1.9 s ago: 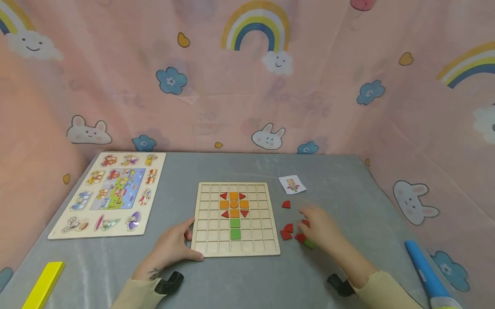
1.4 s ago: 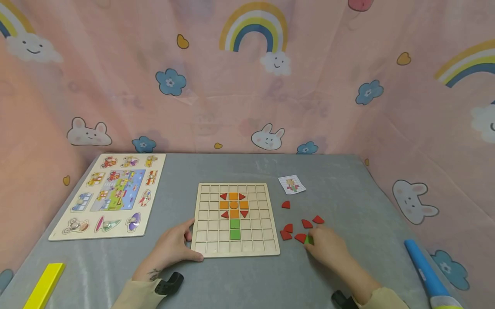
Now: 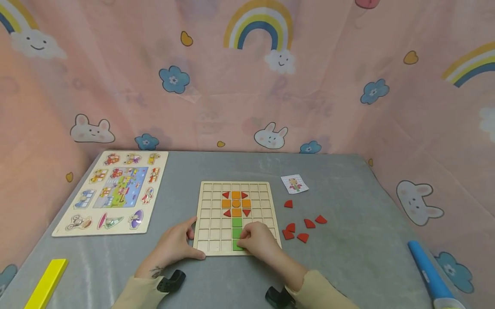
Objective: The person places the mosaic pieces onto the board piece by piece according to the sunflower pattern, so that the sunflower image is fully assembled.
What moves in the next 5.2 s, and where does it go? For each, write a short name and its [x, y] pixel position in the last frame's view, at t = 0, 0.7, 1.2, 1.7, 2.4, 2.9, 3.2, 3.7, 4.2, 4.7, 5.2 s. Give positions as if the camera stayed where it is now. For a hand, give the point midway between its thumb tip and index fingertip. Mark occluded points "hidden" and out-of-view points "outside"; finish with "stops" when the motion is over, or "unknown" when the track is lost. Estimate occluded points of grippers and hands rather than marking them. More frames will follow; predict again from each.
red quarter-circle tile: [288, 204] [289, 205] [293, 208] [251, 215] [247, 223] stops
red quarter-circle tile: [321, 220] [321, 220] [321, 220] [321, 220] [321, 220] [321, 220] [321, 220] [319, 220] [282, 207] [257, 221] [257, 222]
right hand: [246, 242] [294, 203] [298, 210] [261, 214] [254, 221] [290, 199] [324, 212] [325, 221] [286, 201] [263, 219] [261, 221]

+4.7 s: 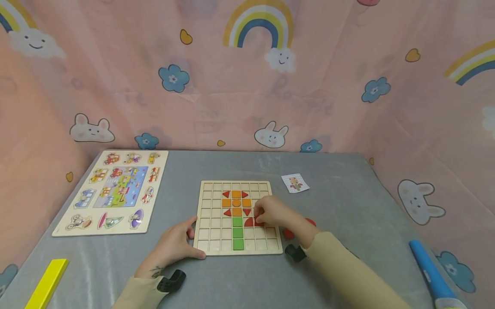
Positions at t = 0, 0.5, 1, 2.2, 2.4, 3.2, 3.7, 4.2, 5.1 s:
red quarter-circle tile: [291, 227] [291, 227] [291, 227] [269, 227] [255, 232] [247, 232] stops
red quarter-circle tile: [311, 221] [311, 221] [311, 221] [311, 221] [311, 221] [311, 221] [311, 221] [311, 221] [272, 199]
right hand: [263, 219] [262, 220] [288, 206] [279, 229] [264, 236] [257, 235] [257, 233] [297, 207] [274, 203]

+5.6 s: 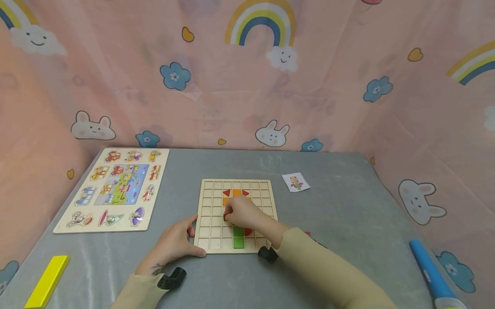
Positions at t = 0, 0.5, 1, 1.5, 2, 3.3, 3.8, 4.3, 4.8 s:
red quarter-circle tile: [289, 233] [289, 233] [289, 233] [289, 233] [287, 231] [216, 221] stops
right hand: [235, 217] [235, 219] [236, 216] [289, 207] [294, 234] [224, 220] [226, 215] [291, 199] [313, 239]

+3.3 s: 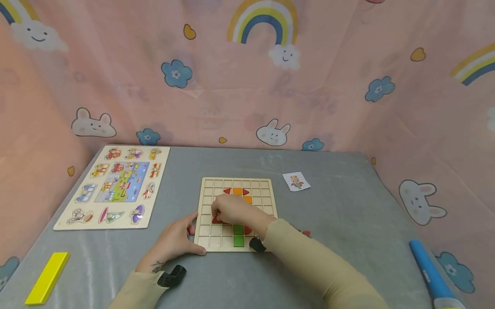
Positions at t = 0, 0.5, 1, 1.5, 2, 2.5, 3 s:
red quarter-circle tile: [306, 233] [306, 233] [306, 233] [305, 234] [293, 224] [232, 225] [227, 231]
right hand: [224, 219] [226, 213] [292, 198] [313, 239] [301, 226] [239, 223] [233, 228]

